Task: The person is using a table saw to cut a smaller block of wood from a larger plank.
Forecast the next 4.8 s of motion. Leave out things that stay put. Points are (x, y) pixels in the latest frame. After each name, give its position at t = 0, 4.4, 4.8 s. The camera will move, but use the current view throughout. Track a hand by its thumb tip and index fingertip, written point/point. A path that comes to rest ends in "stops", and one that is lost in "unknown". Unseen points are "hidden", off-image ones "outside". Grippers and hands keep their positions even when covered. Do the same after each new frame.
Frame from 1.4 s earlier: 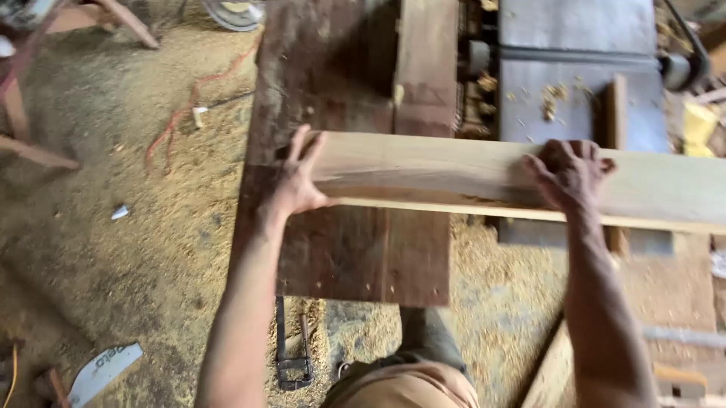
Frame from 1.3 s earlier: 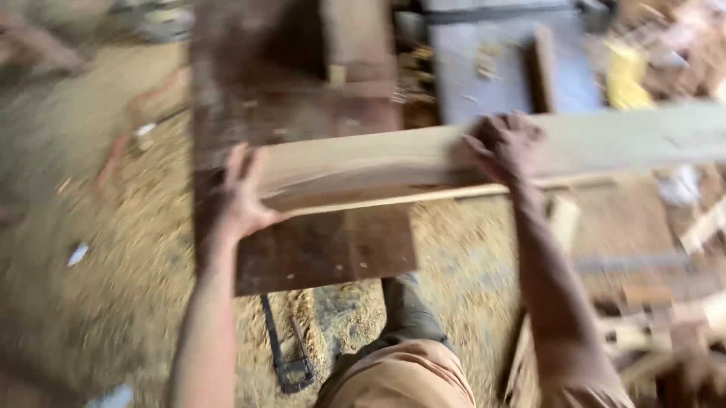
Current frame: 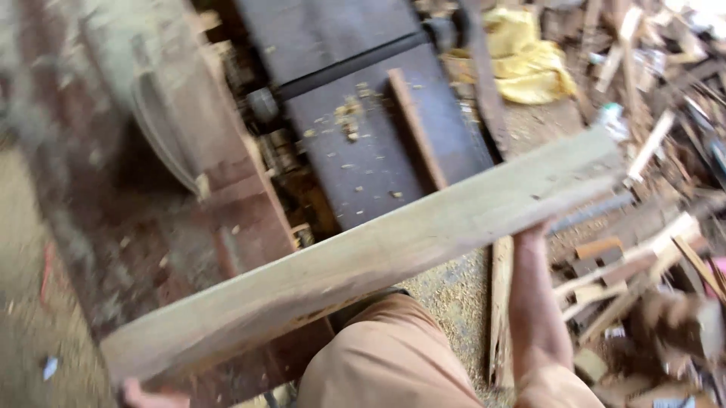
long pale wooden plank: (369, 258) (316, 185) (280, 203)
left hand: (144, 380)/(129, 375) (102, 251)/(98, 268) (105, 261)/(87, 264)
right hand: (592, 219)/(560, 206) (435, 92)/(455, 63) (310, 234)/(310, 168)

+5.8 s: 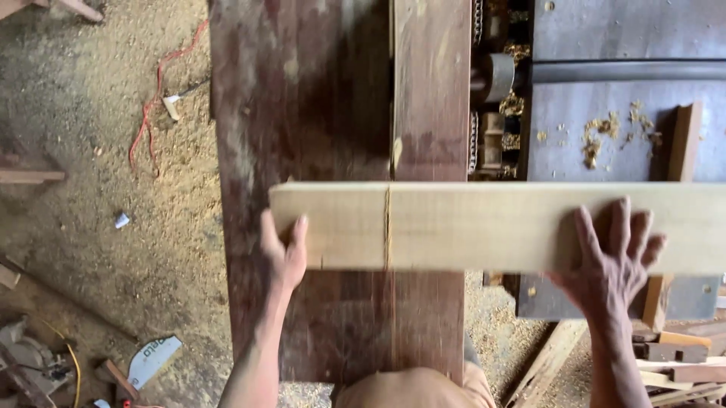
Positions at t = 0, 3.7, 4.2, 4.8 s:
long pale wooden plank: (522, 227) (495, 186) (496, 223) (506, 192)
left hand: (301, 219)/(284, 213) (289, 252)/(251, 246) (284, 247)/(246, 240) (291, 197)/(256, 171)
right hand: (549, 270)/(585, 207) (524, 22)/outside unknown

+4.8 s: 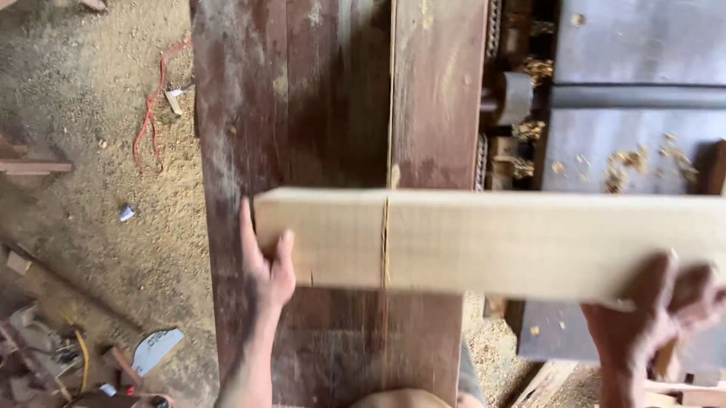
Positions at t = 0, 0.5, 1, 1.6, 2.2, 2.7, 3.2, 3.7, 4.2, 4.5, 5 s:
long pale wooden plank: (522, 244) (542, 256) (528, 246) (529, 239) (527, 230) (523, 233) (519, 224) (517, 218) (518, 211) (523, 206) (522, 195)
left hand: (284, 233)/(246, 204) (345, 258)/(302, 199) (344, 244)/(301, 193) (343, 241)/(298, 192) (340, 236)/(298, 187) (342, 238)/(298, 189) (341, 234)/(300, 182) (341, 228)/(298, 174) (343, 224)/(298, 165) (343, 221)/(298, 162) (342, 213)/(298, 152)
right hand: (581, 293)/(663, 258) (519, 281)/(582, 222) (518, 280)/(583, 220) (521, 267)/(591, 225) (528, 254)/(589, 216) (526, 255)/(588, 209) (528, 251)/(589, 203) (526, 246)/(588, 199) (528, 238)/(590, 192) (529, 231)/(592, 185) (533, 223)/(596, 175)

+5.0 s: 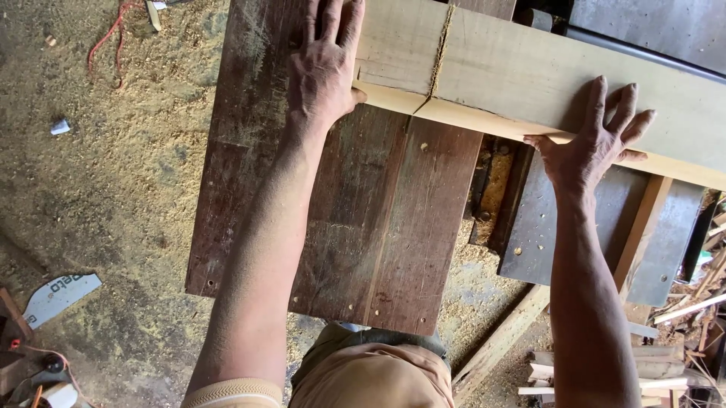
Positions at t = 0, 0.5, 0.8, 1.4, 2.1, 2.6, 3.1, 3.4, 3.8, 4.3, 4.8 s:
long pale wooden plank: (544, 85) (546, 75) (548, 73) (549, 65) (550, 56) (590, 58) (619, 78) (617, 74) (601, 93) (583, 188) (562, 244)
small pale wooden block: hidden hidden hidden hidden hidden (387, 14) (387, 22) (365, 43) (318, 102) (290, 191) (276, 312)
left hand: (365, 98)/outside (367, 93)/outside (367, 89)/outside (369, 80)/outside (369, 70)/outside (367, 63)/outside outside outside (332, 66)/(300, 56) (302, 162)/(274, 145) (231, 298)/(196, 283)
right hand: (532, 139)/(602, 80) (534, 132)/(606, 72) (532, 131)/(605, 68) (537, 125)/(607, 58) (537, 118)/(609, 50) (539, 108)/(617, 41) (623, 19)/(628, 55) (625, 18)/(634, 57) (635, 33)/(638, 68) (588, 147)/(602, 154) (562, 210)/(579, 186)

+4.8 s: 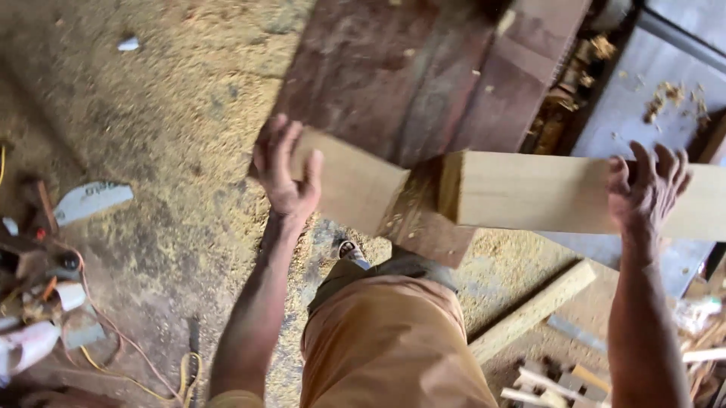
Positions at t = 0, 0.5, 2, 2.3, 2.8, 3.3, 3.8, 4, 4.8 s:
long pale wooden plank: (607, 195) (578, 192) stops
small pale wooden block: (346, 181) (349, 179) (341, 115) (327, 140) (302, 173) (315, 171) (341, 115) (334, 124) (332, 127)
left hand: (314, 154)/(294, 128) (351, 247)/(336, 223) (316, 148)/(348, 102) (304, 183)/(312, 174) (284, 212)/(293, 211) (276, 213)/(291, 138) (306, 142)/(343, 106) (304, 162)/(320, 150) (299, 162)/(320, 148)
right hand: (614, 163)/(634, 149) (399, 222)/(406, 191) (313, 154)/(311, 157) (337, 196)/(329, 188) (325, 225)/(322, 213) (336, 226)/(326, 215) (344, 183)/(348, 167) (340, 192)/(348, 175) (362, 201)/(347, 181)

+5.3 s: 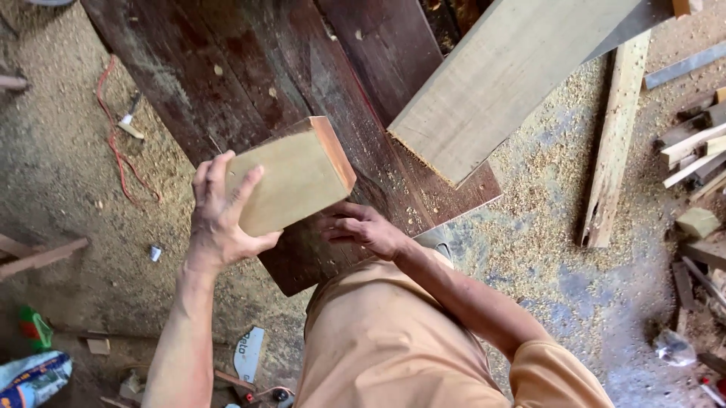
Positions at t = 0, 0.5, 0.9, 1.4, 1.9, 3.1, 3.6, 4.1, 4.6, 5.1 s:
small pale wooden block: (284, 179) (286, 166) (302, 188) (308, 161) (281, 93) (278, 94) (288, 103) (281, 90) (279, 67) (279, 56)
left hand: (275, 225)/(260, 171) (277, 213)/(262, 157) (288, 233)/(282, 192) (290, 201)/(283, 156) (283, 153)/(230, 79) (225, 106)/(213, 74) (234, 124)/(226, 84) (196, 115)/(227, 60) (194, 86)/(225, 29) (193, 75)/(221, 16)
right hand: (336, 226)/(323, 213) (318, 202)/(319, 195) (340, 243)/(336, 221) (322, 192)/(333, 184) (306, 126)/(314, 137) (323, 177)/(335, 169) (280, 127)/(293, 135) (282, 119)/(292, 132) (280, 102)/(288, 110) (277, 92)/(287, 102)

